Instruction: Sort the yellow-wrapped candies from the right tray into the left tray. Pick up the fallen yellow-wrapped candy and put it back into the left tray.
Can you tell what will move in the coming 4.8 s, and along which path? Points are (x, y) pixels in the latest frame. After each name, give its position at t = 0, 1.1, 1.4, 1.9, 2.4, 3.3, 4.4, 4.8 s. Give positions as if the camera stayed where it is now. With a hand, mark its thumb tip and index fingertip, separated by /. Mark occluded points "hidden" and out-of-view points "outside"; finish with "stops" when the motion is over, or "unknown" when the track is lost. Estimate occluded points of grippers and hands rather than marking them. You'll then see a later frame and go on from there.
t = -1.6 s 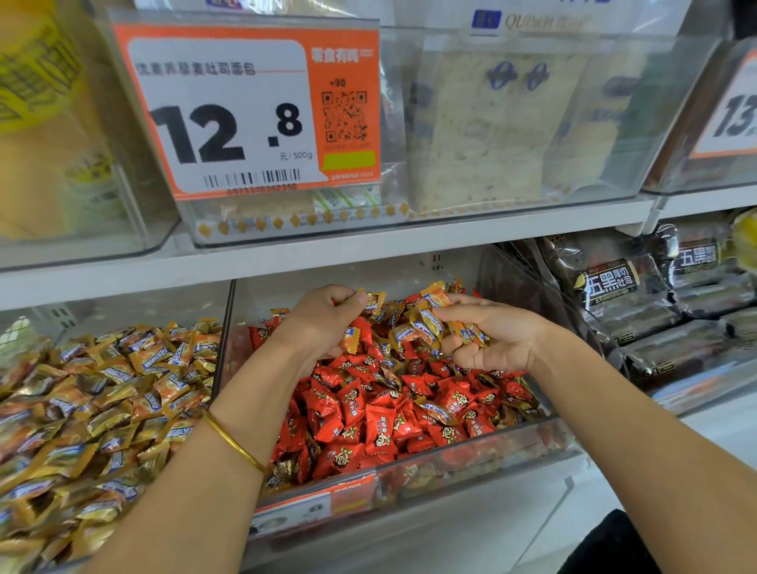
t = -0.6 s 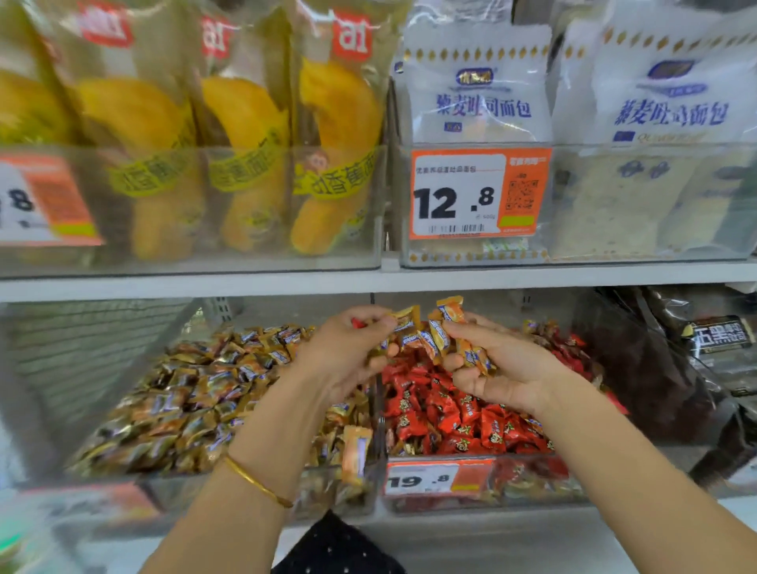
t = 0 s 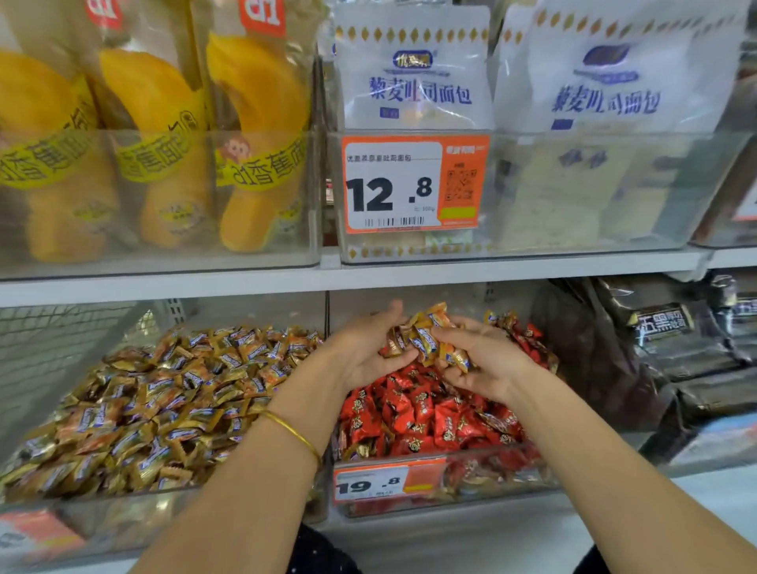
handful of yellow-wrapped candies: (434, 337) (445, 338) (308, 347) hidden hidden hidden hidden hidden
handful of yellow-wrapped candies: (394, 341) (379, 337) (252, 355) hidden hidden hidden hidden hidden
single yellow-wrapped candy: hidden hidden hidden hidden outside outside (303, 523) hidden
left hand: (407, 304)/(419, 320) (387, 344)/(409, 316) (260, 368)/(276, 330) (192, 393)/(209, 335) outside outside (312, 494)/(300, 509) (325, 334)/(324, 308)
right hand: (426, 336)/(427, 326) (433, 335)/(436, 325) (293, 347)/(295, 333) (250, 327)/(258, 314) outside outside (311, 527)/(316, 557) (464, 355)/(465, 368)

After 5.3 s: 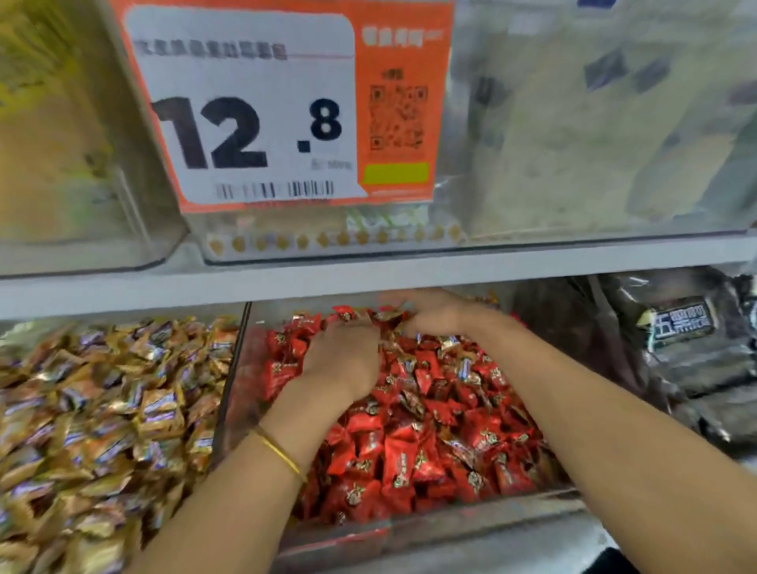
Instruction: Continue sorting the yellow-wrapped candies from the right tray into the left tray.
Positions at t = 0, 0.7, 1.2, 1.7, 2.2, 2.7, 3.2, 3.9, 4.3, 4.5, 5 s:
handful of yellow-wrapped candies: hidden (448, 329) (441, 332) (445, 333) (441, 339) (475, 327) (492, 325) hidden hidden hidden (538, 329)
handful of yellow-wrapped candies: hidden hidden hidden hidden (375, 311) hidden hidden (400, 318) (400, 334) (411, 337) (441, 355)
left hand: (368, 347)/(376, 329) (396, 347)/(382, 351) (394, 349)/(402, 343) (386, 348)/(397, 345) (364, 298)/(361, 299) (380, 341)/(389, 307) (388, 319)/(377, 318) (409, 312)/(396, 314) (415, 307)/(416, 296) (431, 311)/(428, 305) (463, 365)/(465, 345)
right hand: (404, 332)/(380, 298) (444, 333)/(436, 317) (409, 339)/(412, 346) (420, 350)/(421, 353) (457, 327)/(439, 321) (466, 317)/(452, 311) (474, 311)/(473, 315) (449, 338)/(453, 329) (455, 371)/(449, 348) (465, 361)/(467, 345) (515, 307)/(517, 309)

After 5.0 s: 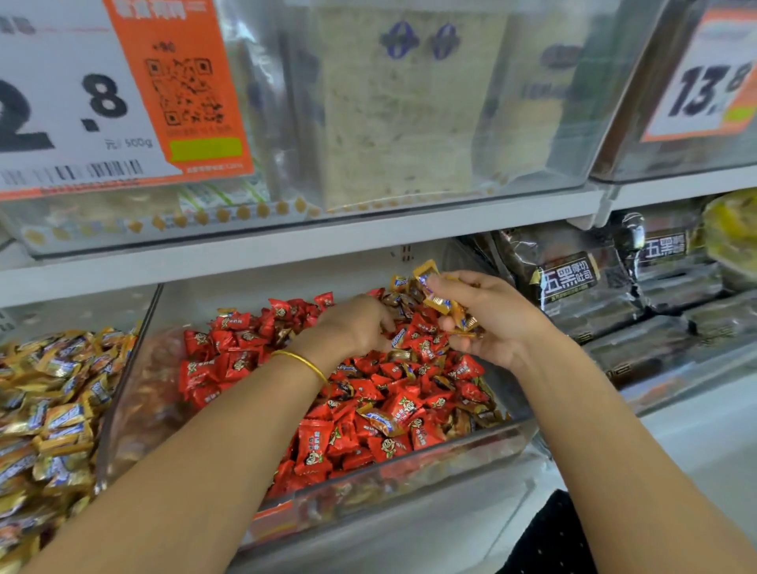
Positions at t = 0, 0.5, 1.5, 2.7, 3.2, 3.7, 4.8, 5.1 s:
handful of yellow-wrapped candies: (442, 298) (427, 297) (410, 310) (450, 297) (447, 300) (361, 333) hidden hidden
handful of yellow-wrapped candies: (366, 335) (396, 346) (351, 311) hidden (402, 338) (284, 343) hidden hidden
left hand: (392, 343)/(396, 324) (401, 361)/(402, 348) (357, 306)/(351, 296) (392, 332)/(405, 334) (408, 332)/(405, 328) (281, 328)/(275, 331) (281, 318)/(306, 303) (386, 289)/(399, 267)
right hand: (419, 280)/(424, 282) (407, 275)/(413, 281) (388, 299)/(394, 301) (429, 279)/(432, 277) (426, 278)/(429, 277) (321, 319)/(331, 310) (389, 312)/(369, 298) (447, 319)/(434, 316)

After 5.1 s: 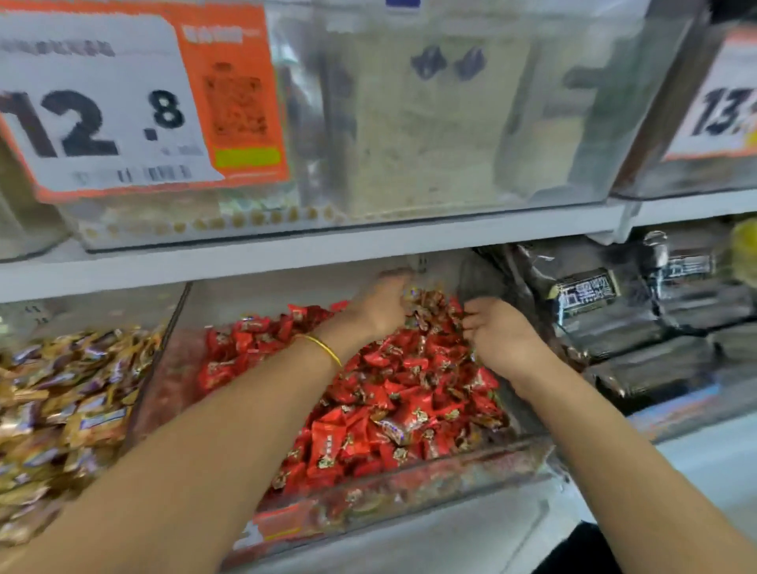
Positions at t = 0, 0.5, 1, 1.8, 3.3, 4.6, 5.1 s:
handful of yellow-wrapped candies: hidden hidden (362, 334) (320, 308) (303, 324) (349, 377) (341, 319)
handful of yellow-wrapped candies: hidden hidden hidden (416, 335) (408, 332) (455, 345) (449, 340)
left hand: (403, 299)/(416, 278) (434, 325)/(433, 326) (373, 346)/(388, 329) (333, 323)/(338, 296) (315, 325)/(309, 314) (361, 381)/(374, 374) (369, 320)/(357, 320)
right hand: (463, 331)/(450, 327) (471, 329)/(456, 310) (452, 321)/(427, 305) (413, 339)/(398, 336) (390, 318)/(390, 318) (427, 327)/(431, 334) (430, 352)/(419, 352)

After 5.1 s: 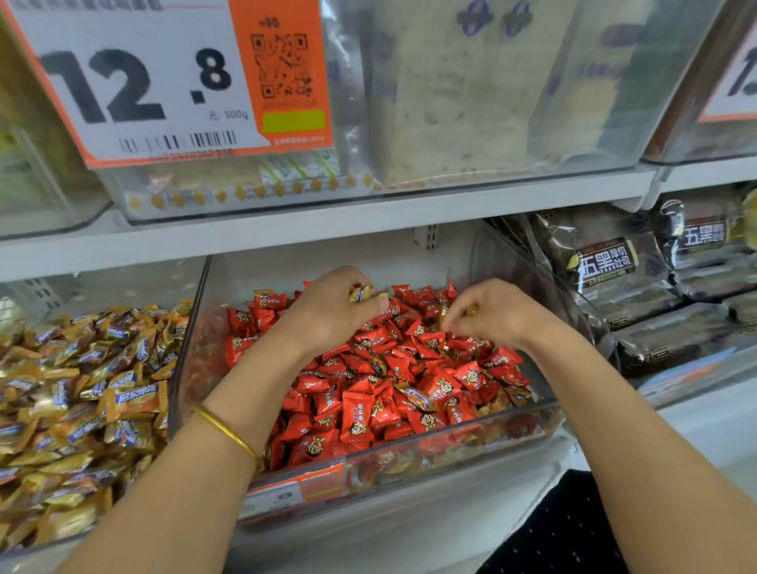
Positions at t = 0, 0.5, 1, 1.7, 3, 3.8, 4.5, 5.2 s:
handful of yellow-wrapped candies: (361, 293) (396, 286) (440, 311) (399, 281) hidden hidden hidden hidden
handful of yellow-wrapped candies: (466, 312) (466, 330) (498, 309) (466, 304) hidden hidden hidden hidden
handful of yellow-wrapped candies: hidden hidden hidden hidden hidden hidden (459, 315) (492, 316)
left hand: (390, 294)/(377, 294) (409, 275)/(415, 254) (445, 319)/(451, 300) (399, 269)/(385, 258) (452, 324)/(459, 315) (404, 349)/(387, 318) (402, 338)/(415, 343) (423, 319)/(420, 314)
right hand: (448, 324)/(436, 325) (443, 334)/(458, 327) (485, 302)/(477, 295) (463, 284)/(456, 277) (523, 317)/(491, 297) (469, 336)/(449, 315) (455, 311)/(453, 308) (485, 282)/(482, 300)

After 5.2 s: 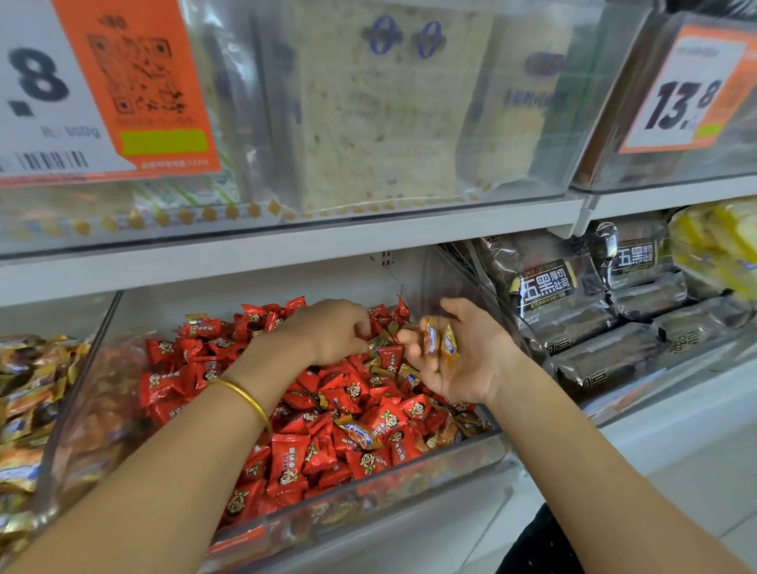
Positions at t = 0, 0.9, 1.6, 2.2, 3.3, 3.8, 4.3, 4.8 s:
handful of yellow-wrapped candies: (439, 341) (434, 364) (442, 353) (455, 353) (452, 346) (88, 383) hidden hidden
handful of yellow-wrapped candies: hidden (368, 323) (367, 279) hidden (344, 312) outside hidden hidden
left hand: (371, 343)/(369, 337) (375, 327)/(367, 323) (381, 288)/(391, 283) (396, 337)/(413, 321) (352, 300)/(368, 298) outside/(8, 370) outside (446, 417)/(461, 375)
right hand: (432, 305)/(427, 325) (416, 326)/(409, 344) (418, 332)/(417, 330) (445, 312)/(423, 329) (425, 309)/(427, 320) outside/(5, 363) (192, 352)/(164, 340) (475, 345)/(448, 335)

